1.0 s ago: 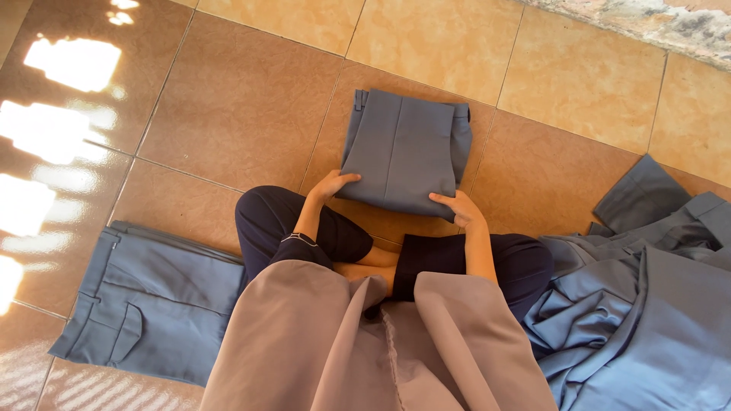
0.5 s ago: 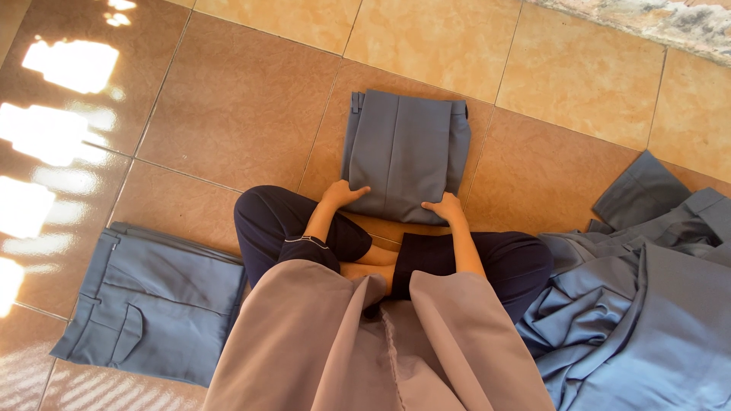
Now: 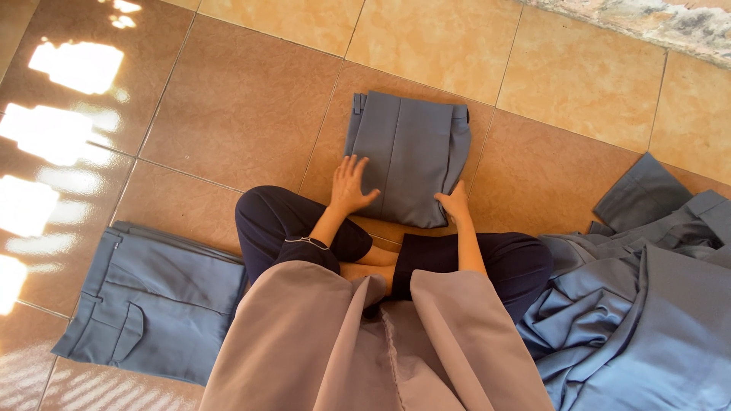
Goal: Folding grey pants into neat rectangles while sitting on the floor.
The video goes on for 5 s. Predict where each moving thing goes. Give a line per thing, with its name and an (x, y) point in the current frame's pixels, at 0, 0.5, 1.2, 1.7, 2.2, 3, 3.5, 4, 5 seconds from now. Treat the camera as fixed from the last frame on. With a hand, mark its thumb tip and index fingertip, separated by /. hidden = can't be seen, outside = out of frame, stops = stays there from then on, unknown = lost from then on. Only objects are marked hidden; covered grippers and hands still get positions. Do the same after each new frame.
folded grey pants: (407, 159) (483, 110) (440, 153) (441, 153) (402, 146) (402, 144) (405, 147) stops
left hand: (378, 193)/(366, 157) (475, 211)/(473, 191) (419, 212)/(418, 215) (395, 187)/(381, 176) (347, 174)/(335, 167) (338, 161)/(335, 164) (338, 155)/(339, 170) (361, 167)/(349, 170) (381, 180)/(368, 178)
right hand: (435, 196)/(453, 181) (458, 154)/(478, 124) (384, 186)/(388, 183) (467, 202)/(490, 196) (451, 184)/(461, 189) (450, 186)/(453, 185) (436, 188)/(459, 193) (438, 185)/(451, 181) (442, 190)/(447, 188)

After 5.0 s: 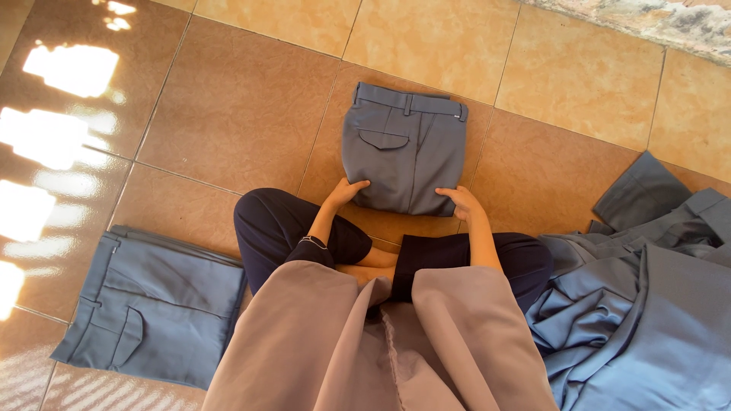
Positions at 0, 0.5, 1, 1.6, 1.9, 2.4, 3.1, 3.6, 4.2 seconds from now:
folded grey pants: (404, 150) (405, 167) (405, 162) (408, 176) (401, 186) (319, 167) (90, 313) (166, 318) (150, 325)
left hand: (378, 181)/(365, 179) (361, 174)/(349, 177) (353, 173)/(341, 165) (377, 171)/(374, 182) (364, 171)/(367, 178) (261, 202)/(259, 185) (68, 395)/(65, 380) (179, 367)/(176, 380) (170, 371)/(128, 402)
right hand: (439, 191)/(445, 188) (443, 191)/(452, 190) (447, 180)/(456, 180) (443, 171)/(448, 176) (441, 176)/(451, 174) (372, 156)/(381, 141) (136, 262)/(135, 242) (220, 286)/(215, 252) (207, 286)/(186, 259)

